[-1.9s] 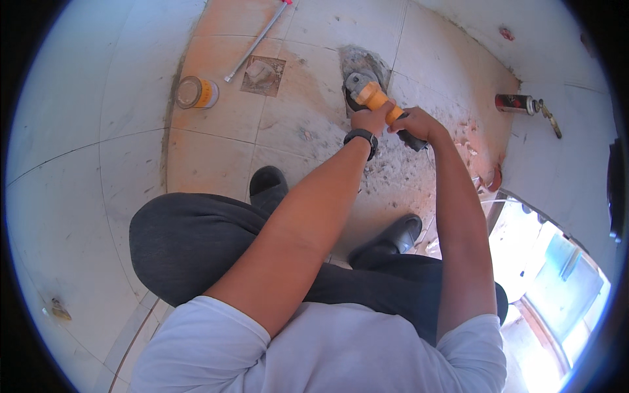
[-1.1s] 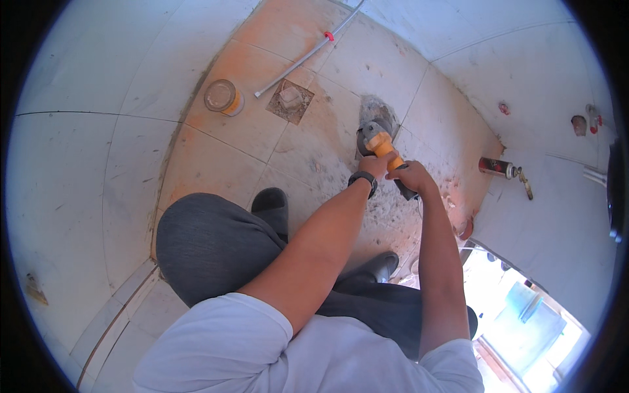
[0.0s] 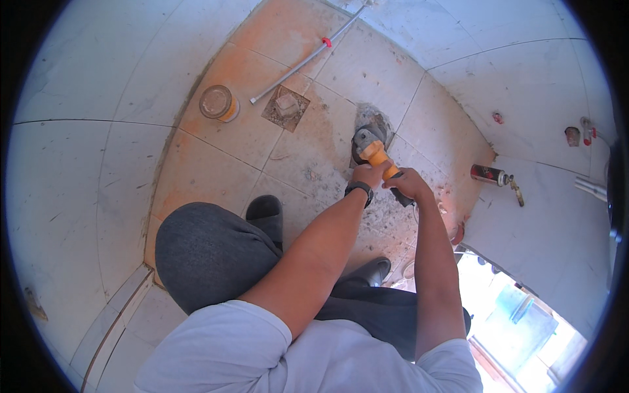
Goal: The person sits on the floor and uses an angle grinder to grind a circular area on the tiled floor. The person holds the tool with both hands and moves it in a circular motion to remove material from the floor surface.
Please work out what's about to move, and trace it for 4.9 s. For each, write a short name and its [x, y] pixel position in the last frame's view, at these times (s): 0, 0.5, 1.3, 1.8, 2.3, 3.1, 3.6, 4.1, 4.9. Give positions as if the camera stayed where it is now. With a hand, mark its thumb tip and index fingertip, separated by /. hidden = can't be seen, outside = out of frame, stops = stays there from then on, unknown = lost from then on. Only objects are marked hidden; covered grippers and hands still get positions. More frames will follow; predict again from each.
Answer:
orange angle grinder: [376, 155] [378, 155] [377, 155] [377, 155] [376, 155] [374, 153] [374, 153] [423, 157] [380, 164]
left hand: [390, 162]/[378, 175] [392, 162]/[378, 174] [392, 162]/[381, 174] [391, 158]/[380, 175] [390, 160]/[379, 174] [385, 159]/[378, 171] [381, 158]/[379, 167] [436, 170]/[418, 173] [394, 171]/[379, 165]
right hand: [384, 186]/[392, 184] [385, 186]/[393, 185] [384, 185]/[395, 186] [384, 187]/[395, 186] [382, 186]/[394, 187] [375, 185]/[395, 186] [370, 183]/[390, 184] [422, 193]/[426, 192] [382, 198]/[386, 190]

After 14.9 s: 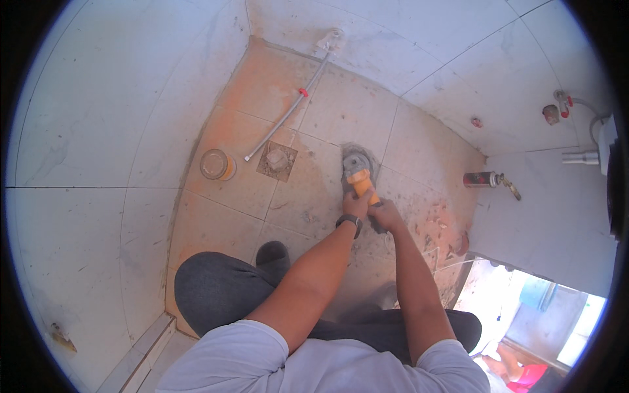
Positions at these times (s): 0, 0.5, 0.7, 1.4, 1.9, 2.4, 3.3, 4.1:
orange angle grinder: [361, 182] [361, 184] [365, 189] [404, 182] [374, 185] [407, 195] [349, 188] [353, 182]
left hand: [370, 188]/[359, 193] [371, 190]/[363, 194] [377, 194]/[370, 194] [417, 197]/[404, 195] [390, 193]/[383, 188] [417, 211]/[411, 201] [356, 192]/[354, 191] [354, 184]/[353, 184]
right hand: [366, 209]/[369, 208] [365, 212]/[371, 211] [373, 218]/[379, 214] [394, 213]/[409, 209] [379, 217]/[395, 208] [395, 223]/[408, 222] [355, 228]/[362, 221] [358, 219]/[361, 218]

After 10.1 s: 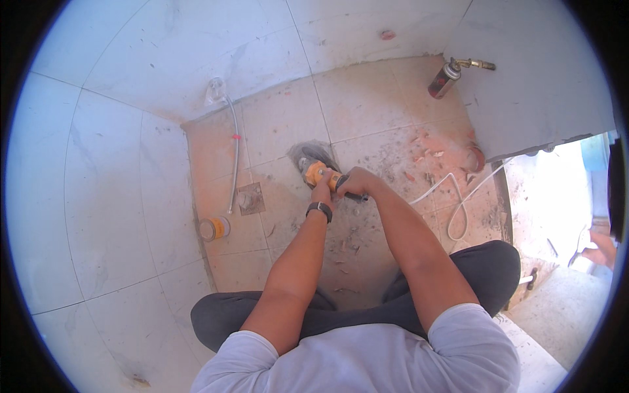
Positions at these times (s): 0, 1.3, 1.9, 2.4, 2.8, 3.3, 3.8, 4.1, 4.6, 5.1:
orange angle grinder: [318, 174] [319, 176] [318, 174] [317, 177] [298, 177] [300, 184] [317, 176] stops
left hand: [328, 169]/[330, 172] [327, 173]/[330, 174] [325, 169]/[329, 172] [324, 174]/[328, 175] [296, 177]/[306, 174] [296, 182]/[307, 181] [317, 175]/[323, 180] stops
right hand: [341, 197]/[352, 189] [338, 203]/[351, 195] [338, 199]/[351, 191] [339, 203]/[350, 192] [325, 207]/[330, 198] [323, 214]/[331, 200] [335, 206]/[343, 200] stops

